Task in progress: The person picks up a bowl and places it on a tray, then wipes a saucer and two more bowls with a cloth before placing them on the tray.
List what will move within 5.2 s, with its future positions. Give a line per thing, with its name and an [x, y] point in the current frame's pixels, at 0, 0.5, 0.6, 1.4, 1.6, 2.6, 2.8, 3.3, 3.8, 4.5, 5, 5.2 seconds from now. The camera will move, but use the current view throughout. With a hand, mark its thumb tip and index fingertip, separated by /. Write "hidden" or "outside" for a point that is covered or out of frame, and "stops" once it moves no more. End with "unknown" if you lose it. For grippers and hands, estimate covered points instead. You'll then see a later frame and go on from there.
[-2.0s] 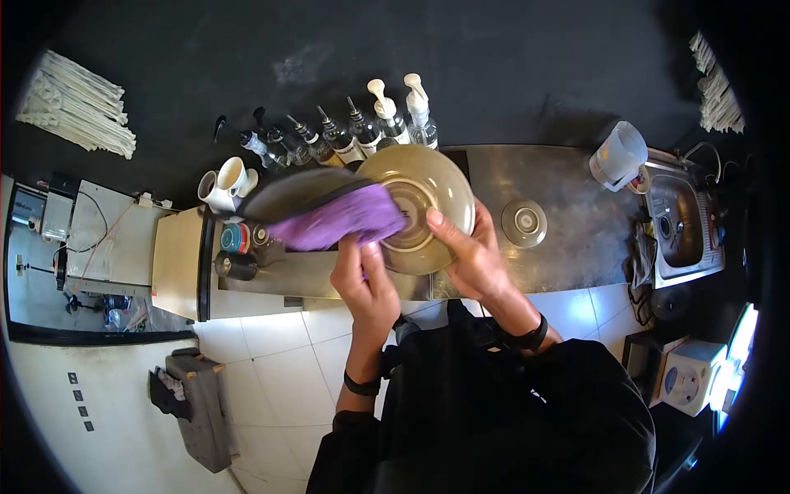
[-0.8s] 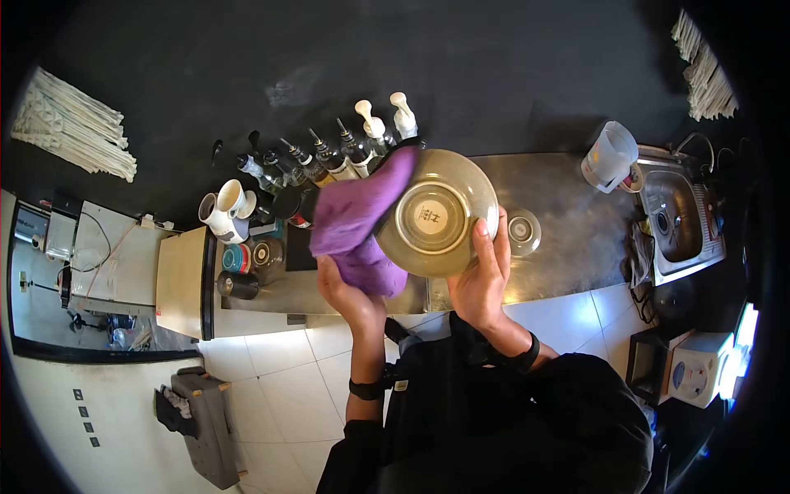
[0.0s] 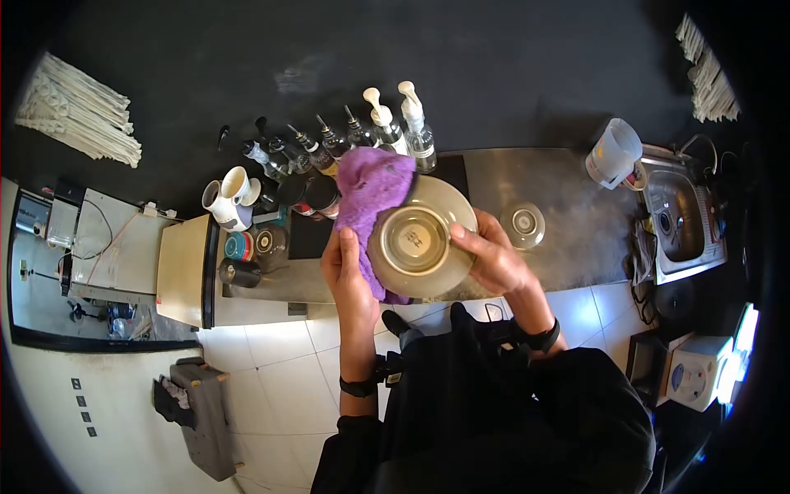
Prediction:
purple and grey cloth: [368, 204] [454, 206] [459, 212] [464, 213] [459, 199] [355, 223] [401, 214] [376, 222] [414, 253] [416, 265] [379, 284] [345, 296]
beige saucer: [417, 237] [430, 198] [424, 200] [431, 203] [451, 235] [426, 245] [436, 262] [418, 231] [526, 223] stops
left hand: [344, 227]/[363, 221] [450, 276]/[453, 249] [457, 275]/[455, 247] [443, 262]/[442, 238] [429, 238]/[426, 215] [355, 249]/[361, 231] [372, 240]/[380, 223] [370, 249]/[370, 241] [395, 263]/[398, 263] [398, 275]/[402, 279] [355, 289]/[362, 286] [328, 299]/[335, 298]
right hand: [453, 224]/[433, 212] [483, 215]/[468, 198] [476, 227]/[463, 210] [473, 240]/[460, 231] [477, 244]/[462, 227] [448, 237]/[443, 215] [449, 230]/[442, 225] [436, 247]/[443, 219] [536, 226]/[546, 221] [530, 223]/[548, 219] [528, 221]/[541, 212] [460, 236]/[460, 225]

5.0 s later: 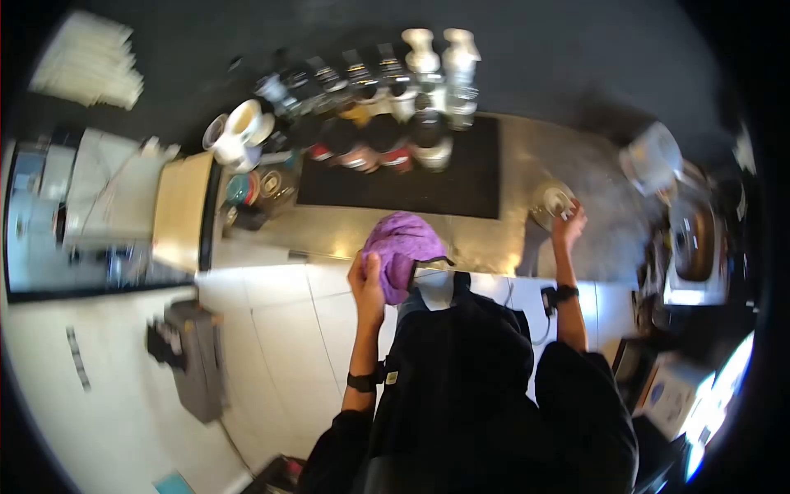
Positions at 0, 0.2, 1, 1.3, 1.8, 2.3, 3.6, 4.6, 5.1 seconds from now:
purple and grey cloth: [402, 249] [362, 258] [294, 300] [292, 296] [289, 282] [279, 199] [444, 311] [419, 311] [414, 287]
dark brown shallow bowl: [276, 185] [276, 185] [270, 188] [272, 186] [269, 189] [319, 223] [430, 229] [447, 221] [436, 189]
left hand: [375, 253]/[383, 250] [342, 260]/[350, 258] [291, 306]/[294, 308] [289, 302]/[291, 305] [278, 287]/[289, 288] [295, 232]/[290, 210] [392, 243]/[399, 213] [396, 245]/[393, 213] [383, 242]/[375, 214]
right hand: [560, 204]/[574, 198] [491, 207]/[493, 195] [270, 212]/[266, 170] [271, 209]/[266, 169] [254, 209]/[270, 168] [305, 252]/[317, 201] [452, 255]/[461, 154] [481, 187]/[471, 157] [486, 202]/[497, 156]

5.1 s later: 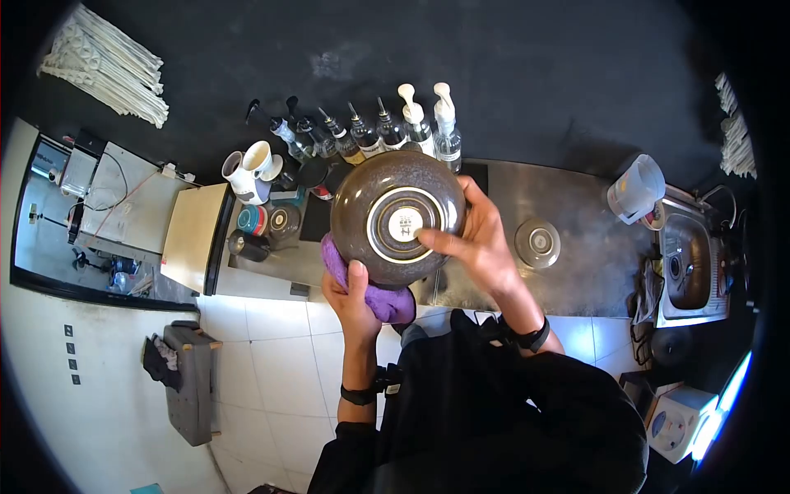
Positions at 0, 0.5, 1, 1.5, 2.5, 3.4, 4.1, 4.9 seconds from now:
purple and grey cloth: [380, 298] [406, 306] [415, 296] [426, 299] [490, 244] [500, 252] [508, 261] [486, 250]
dark brown shallow bowl: [399, 219] [400, 219] [411, 204] [437, 227] [500, 265] [530, 251] [529, 250] [517, 239]
left hand: [355, 258]/[353, 239] [374, 255]/[373, 237] [390, 254]/[386, 233] [408, 258]/[405, 244] [495, 274]/[493, 259] [503, 283]/[502, 267] [504, 290]/[504, 277] [502, 293]/[493, 262]
right hand: [428, 224]/[441, 189] [418, 228]/[433, 190] [427, 222]/[444, 187] [453, 233]/[481, 182] [505, 282]/[499, 240] [566, 260]/[520, 224] [553, 264]/[519, 230] [536, 232]/[515, 227]

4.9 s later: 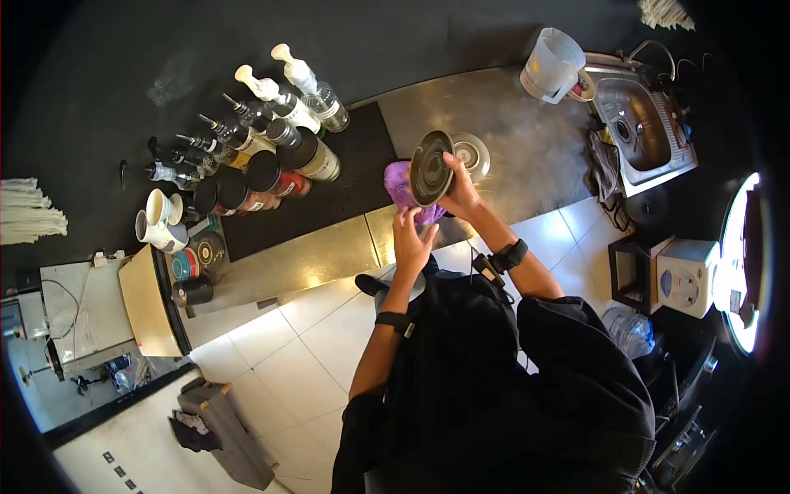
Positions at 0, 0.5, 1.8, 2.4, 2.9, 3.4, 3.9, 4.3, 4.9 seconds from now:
purple and grey cloth: [405, 191] [384, 253] [275, 353] [277, 360] [251, 347] [238, 291] [377, 313] [385, 281] [408, 265]
dark brown shallow bowl: [431, 168] [463, 155] stops
dark brown shallow bowl: [210, 251] [210, 251] [210, 251] [208, 255] [215, 258] [258, 276] [360, 247] [401, 257] [430, 204]
left hand: [441, 228]/[417, 201] [363, 257]/[363, 252] [259, 361]/[277, 352] [263, 367]/[279, 359] [239, 361]/[252, 348] [260, 299]/[260, 276] [375, 315]/[393, 299] [410, 309]/[408, 267] [464, 309]/[445, 275]
right hand: [447, 152]/[422, 156] [447, 179]/[464, 131] [215, 273]/[192, 247] [215, 274]/[192, 243] [200, 279]/[201, 243] [255, 328]/[231, 250] [361, 326]/[333, 203] [405, 355]/[376, 190] [507, 222]/[412, 193]

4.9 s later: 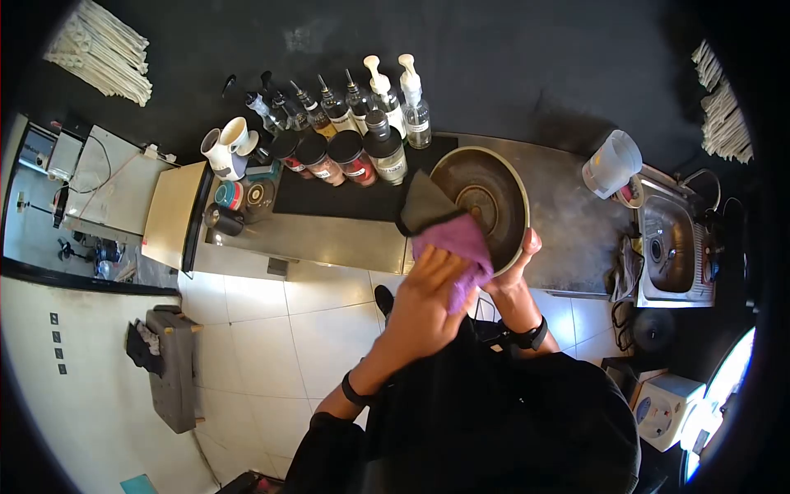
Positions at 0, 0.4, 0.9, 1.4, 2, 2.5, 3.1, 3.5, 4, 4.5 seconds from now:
purple and grey cloth: [447, 241] [445, 232] [396, 237] [386, 246] [374, 209] [464, 188] [420, 195] [430, 206] [430, 260] [446, 198]
dark brown shallow bowl: [478, 210] [482, 219] [440, 231] [450, 235] [470, 212] [511, 246] [473, 215] [466, 248] [490, 210] [491, 245]
left hand: [475, 292]/[470, 261] [474, 274]/[466, 247] [378, 257]/[409, 215] [369, 264]/[391, 224] [413, 242]/[395, 203] [511, 238]/[507, 198] [423, 236]/[418, 200] [422, 216]/[430, 200] [421, 264]/[416, 228] [421, 220]/[437, 199]
right hand: [531, 231]/[469, 195] [526, 242]/[469, 200] [410, 301]/[457, 173] [454, 239]/[475, 200] [482, 244]/[490, 205] [481, 264]/[489, 230] [475, 241]/[487, 203] [485, 226]/[468, 212] [525, 218]/[511, 194] [506, 242]/[493, 213]

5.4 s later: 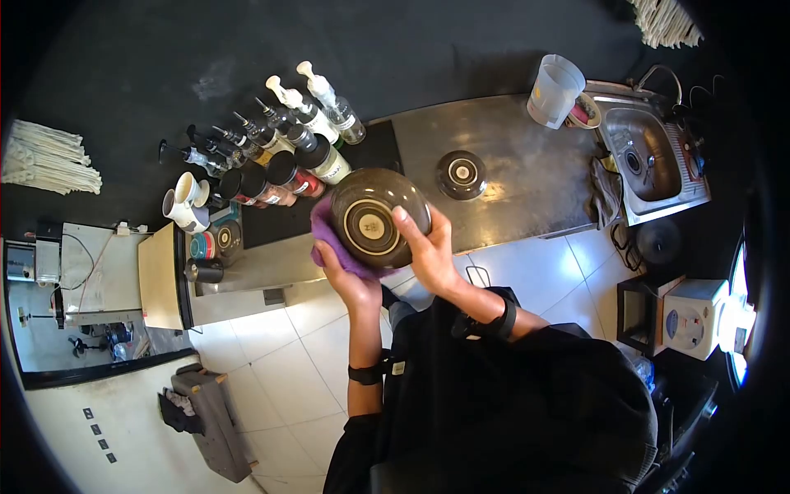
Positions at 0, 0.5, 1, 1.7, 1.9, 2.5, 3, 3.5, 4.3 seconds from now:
purple and grey cloth: [331, 237] [358, 254] [410, 238] [374, 283] [347, 295] [244, 349] [226, 374] [212, 351] [187, 323]
dark brown shallow bowl: [378, 219] [385, 211] [430, 226] [459, 173] stops
left hand: [318, 242]/[332, 215] [356, 242]/[353, 221] [432, 253]/[423, 232] [363, 284]/[371, 276] [336, 298]/[344, 289] [228, 358]/[236, 346] [219, 381]/[226, 378] [203, 356]/[211, 356] [180, 327]/[186, 324]
right hand: [399, 209]/[391, 204] [375, 256]/[408, 171] [436, 218]/[415, 197] [445, 191]/[458, 148] [440, 191]/[456, 146] [355, 242]/[350, 217] [230, 259]/[222, 227] [225, 258]/[216, 224] [226, 250]/[221, 218]

